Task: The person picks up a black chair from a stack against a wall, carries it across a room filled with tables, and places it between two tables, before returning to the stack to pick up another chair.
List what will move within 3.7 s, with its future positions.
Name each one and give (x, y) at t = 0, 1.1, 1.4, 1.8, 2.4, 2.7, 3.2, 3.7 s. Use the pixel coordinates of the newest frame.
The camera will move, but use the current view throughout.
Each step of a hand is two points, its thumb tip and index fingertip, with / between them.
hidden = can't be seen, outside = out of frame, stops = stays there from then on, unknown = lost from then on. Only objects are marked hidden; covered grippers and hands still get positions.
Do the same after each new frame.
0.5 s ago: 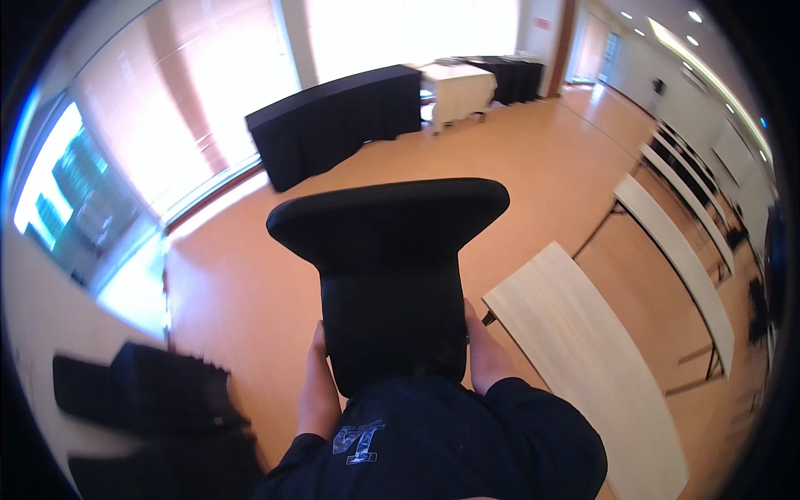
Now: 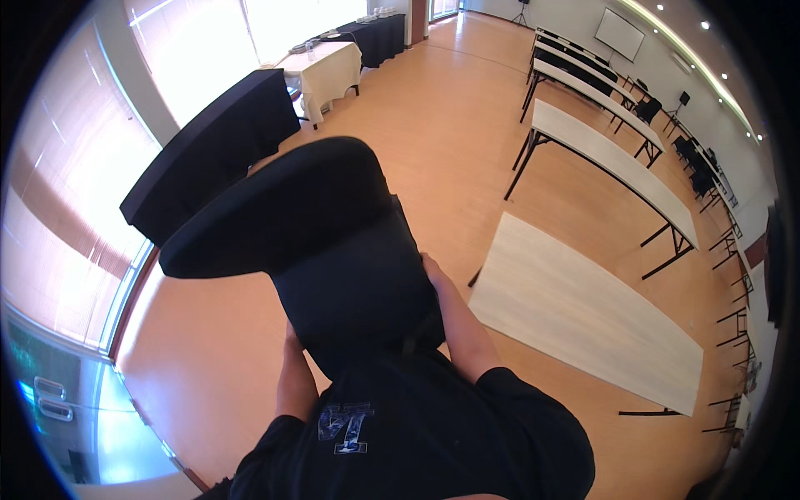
black chair: (328, 254) (427, 122) (441, 99) (416, 85) (444, 61) (476, 58) (503, 60) (542, 72)
left hand: (302, 301)/(311, 296) (367, 134)/(374, 140) (395, 104)/(400, 109) unknown
right hand: (422, 254)/(415, 258) (456, 151)/(449, 152) (470, 129)/(464, 129) (455, 107)/(447, 110) (471, 86)/(464, 87) (492, 84)/(486, 84) (515, 86)/(513, 89) (545, 91)/(541, 90)

